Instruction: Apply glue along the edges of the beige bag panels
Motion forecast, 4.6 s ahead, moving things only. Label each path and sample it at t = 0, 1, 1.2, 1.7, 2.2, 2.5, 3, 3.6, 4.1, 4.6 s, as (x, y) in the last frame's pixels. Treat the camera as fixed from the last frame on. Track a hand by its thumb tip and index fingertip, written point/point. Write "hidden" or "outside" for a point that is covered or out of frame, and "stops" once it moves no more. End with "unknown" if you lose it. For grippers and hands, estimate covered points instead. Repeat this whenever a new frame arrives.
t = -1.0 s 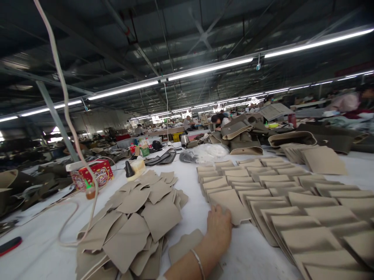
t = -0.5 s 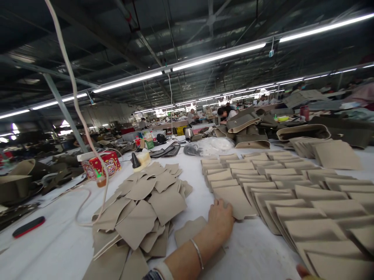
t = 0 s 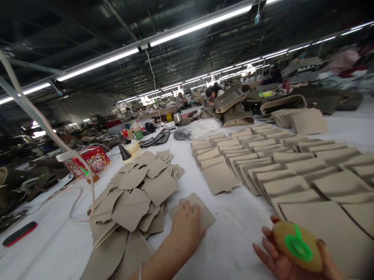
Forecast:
glue squeeze bottle with green nozzle: (297, 245) (290, 244) (278, 244) (294, 236) (280, 234) (256, 231) (246, 229) (251, 229) stops
beige bag panel with scalloped edge: (194, 215) (200, 243) (199, 244) (195, 237) (193, 232) stops
left hand: (203, 227)/(199, 209) (206, 243)/(207, 229) (214, 258)/(206, 238) (214, 256)/(210, 238) (208, 240)/(208, 233) (202, 237)/(213, 223) (204, 237)/(210, 232) (205, 235)/(210, 231) stops
right hand: (313, 236)/(275, 220) (304, 233)/(277, 220) (284, 239)/(272, 222) (289, 238)/(286, 207) (273, 239)/(274, 208) (249, 238)/(251, 207) (239, 236)/(238, 209) (244, 231)/(246, 208) stops

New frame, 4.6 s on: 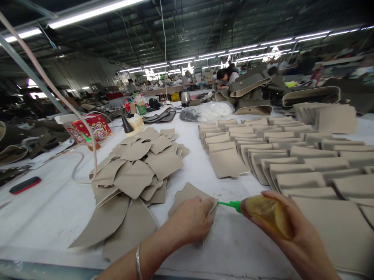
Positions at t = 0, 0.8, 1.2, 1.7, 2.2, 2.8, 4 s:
glue squeeze bottle with green nozzle: (264, 214) (262, 225) (258, 237) (262, 232) (260, 246) (265, 227) (263, 228)
right hand: (256, 216)/(262, 197) (254, 226)/(257, 205) (254, 233)/(254, 211) (254, 238)/(255, 214) (254, 247)/(254, 218) (257, 234)/(262, 211) (257, 232)/(261, 208)

